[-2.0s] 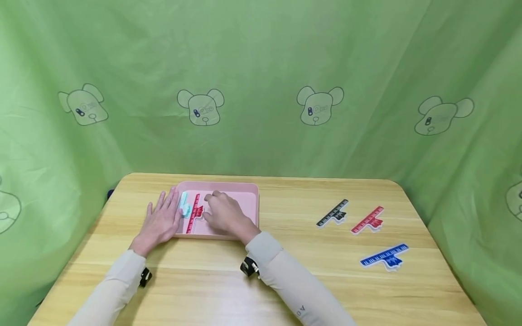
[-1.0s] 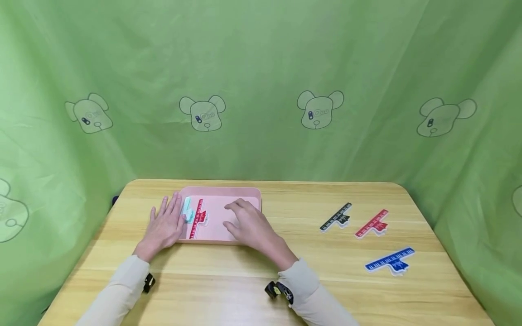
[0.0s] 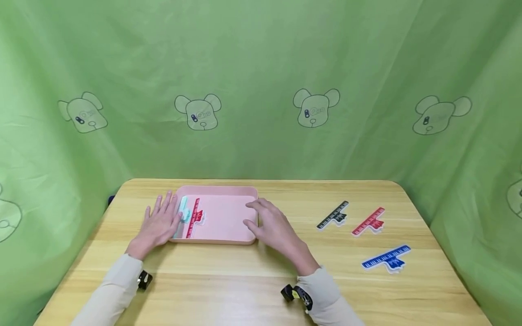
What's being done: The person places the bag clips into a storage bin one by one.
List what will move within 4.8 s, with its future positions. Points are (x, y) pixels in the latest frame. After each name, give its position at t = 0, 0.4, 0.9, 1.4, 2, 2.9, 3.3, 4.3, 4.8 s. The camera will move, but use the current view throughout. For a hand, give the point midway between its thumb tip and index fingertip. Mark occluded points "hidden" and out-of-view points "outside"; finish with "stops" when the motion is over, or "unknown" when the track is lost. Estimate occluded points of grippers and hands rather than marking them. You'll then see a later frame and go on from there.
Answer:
right hand: (258, 212) (273, 206) (287, 202) (302, 198) (320, 196) (340, 202) (346, 206) (350, 216) (349, 217)

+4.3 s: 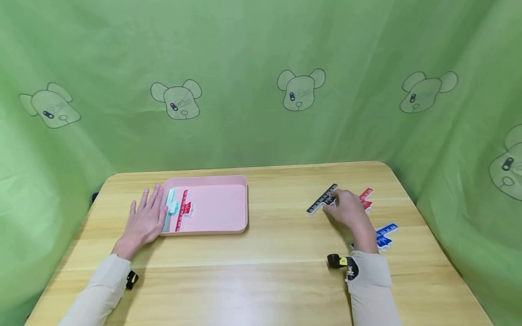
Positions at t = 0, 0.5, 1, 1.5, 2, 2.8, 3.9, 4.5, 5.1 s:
black piano-pattern bag clip: (325, 199) (323, 200) (324, 201) (332, 198) (331, 199) (315, 197) (297, 194) (281, 193) (263, 190)
right hand: (339, 198) (339, 199) (340, 200) (348, 197) (348, 197) (332, 194) (314, 192) (299, 192) (281, 189)

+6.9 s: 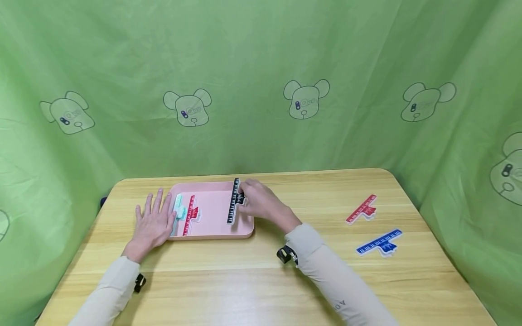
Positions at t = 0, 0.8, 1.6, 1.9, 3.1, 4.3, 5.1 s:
black piano-pattern bag clip: (236, 200) (227, 205) (221, 209) (218, 210) (209, 214) stops
right hand: (253, 200) (244, 203) (237, 207) (235, 210) (229, 216) (226, 215) (231, 202)

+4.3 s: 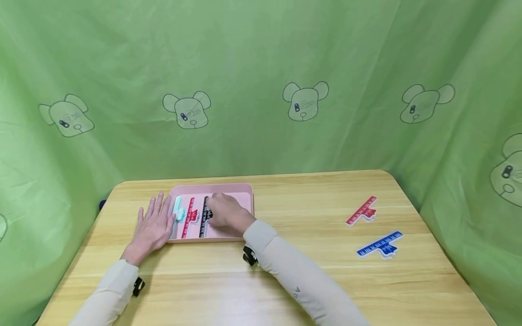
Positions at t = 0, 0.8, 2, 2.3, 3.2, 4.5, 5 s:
right hand: (225, 218) (230, 204) (252, 211) (258, 210) (289, 193) (324, 185) (341, 186)

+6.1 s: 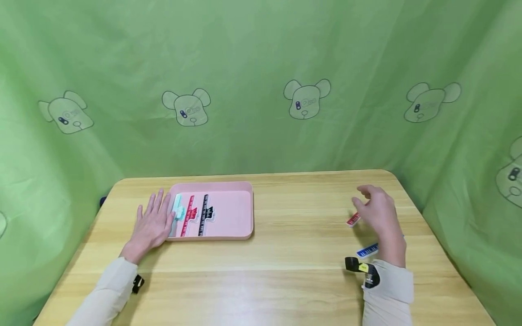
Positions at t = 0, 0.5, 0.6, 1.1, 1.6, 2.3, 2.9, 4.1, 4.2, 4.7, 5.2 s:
red piano-pattern bag clip: (356, 216) (356, 216) (356, 216) (356, 216) (364, 210) (368, 211) (368, 212) (367, 205) (366, 205) (364, 204) (360, 200)
right hand: (367, 193) (376, 199) (378, 201) (381, 210) (383, 213) (381, 215) (382, 216) (382, 206) (381, 205) (377, 203) (368, 199)

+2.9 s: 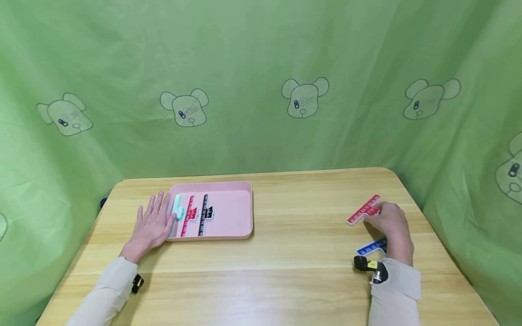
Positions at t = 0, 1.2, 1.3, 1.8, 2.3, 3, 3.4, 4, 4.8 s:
red piano-pattern bag clip: (365, 210) (359, 204) (358, 204) (358, 206) (359, 201) (363, 205) (347, 203) (322, 201) (297, 202)
right hand: (382, 214) (382, 204) (381, 203) (376, 201) (368, 197) (360, 197) (351, 196) (337, 197) (321, 198)

